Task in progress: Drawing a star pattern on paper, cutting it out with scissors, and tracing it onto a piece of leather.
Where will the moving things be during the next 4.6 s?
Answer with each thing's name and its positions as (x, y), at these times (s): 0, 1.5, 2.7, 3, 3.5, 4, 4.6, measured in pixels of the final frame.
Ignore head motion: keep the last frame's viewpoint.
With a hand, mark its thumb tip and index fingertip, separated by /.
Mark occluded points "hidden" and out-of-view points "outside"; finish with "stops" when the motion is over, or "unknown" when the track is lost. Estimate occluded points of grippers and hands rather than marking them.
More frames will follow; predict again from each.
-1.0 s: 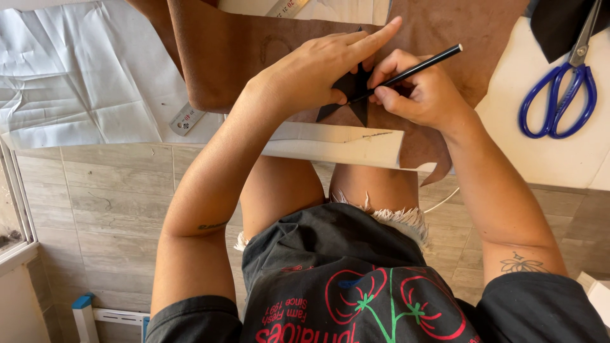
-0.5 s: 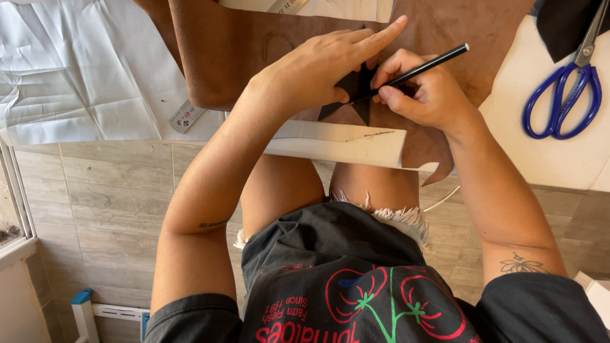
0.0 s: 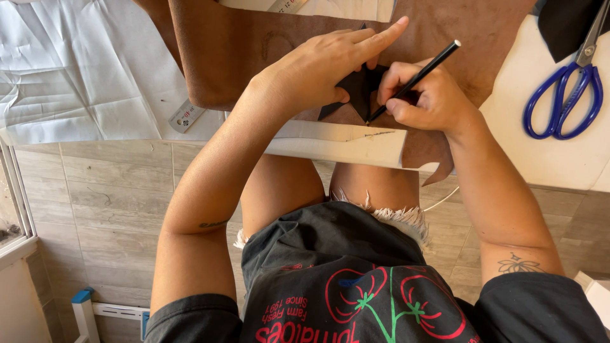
black pen: (414, 81) (372, 157) (417, 165) (428, 83) (396, 97) (391, 97) (396, 90)
left hand: (341, 91)/(404, 22) (320, 102)/(378, 43) (334, 96)/(365, 80) (354, 116)/(359, 103) (380, 171)/(360, 116) (380, 170)/(362, 118) (377, 165)/(364, 116)
right hand: (390, 101)/(385, 100) (350, 130)/(362, 133) (394, 137)/(403, 132) (386, 71)/(388, 59) (344, 98)/(347, 94) (341, 100)/(342, 98) (346, 89)/(348, 90)

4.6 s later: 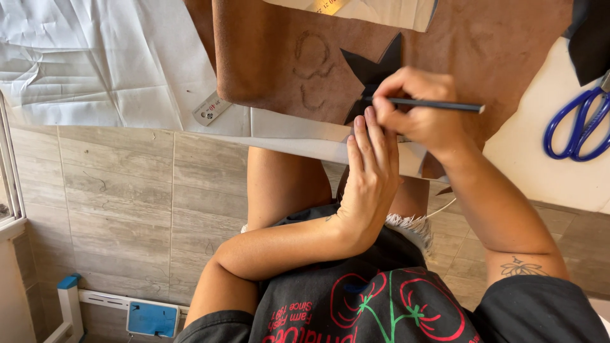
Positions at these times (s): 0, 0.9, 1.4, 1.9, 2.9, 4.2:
black pen: (424, 103) (417, 25) (413, 28) (398, 16) (399, 8) (408, 8)
left hand: (393, 174)/(387, 125) (413, 150)/(384, 128) (412, 151)/(382, 128) (414, 152)/(382, 130) (410, 140)/(384, 85) (401, 151)/(386, 81)
right hand: (373, 98)/(375, 99) (390, 54)/(385, 55) (385, 58)/(379, 57) (371, 36)/(371, 32) (367, 24)/(370, 24) (383, 27)/(383, 30)

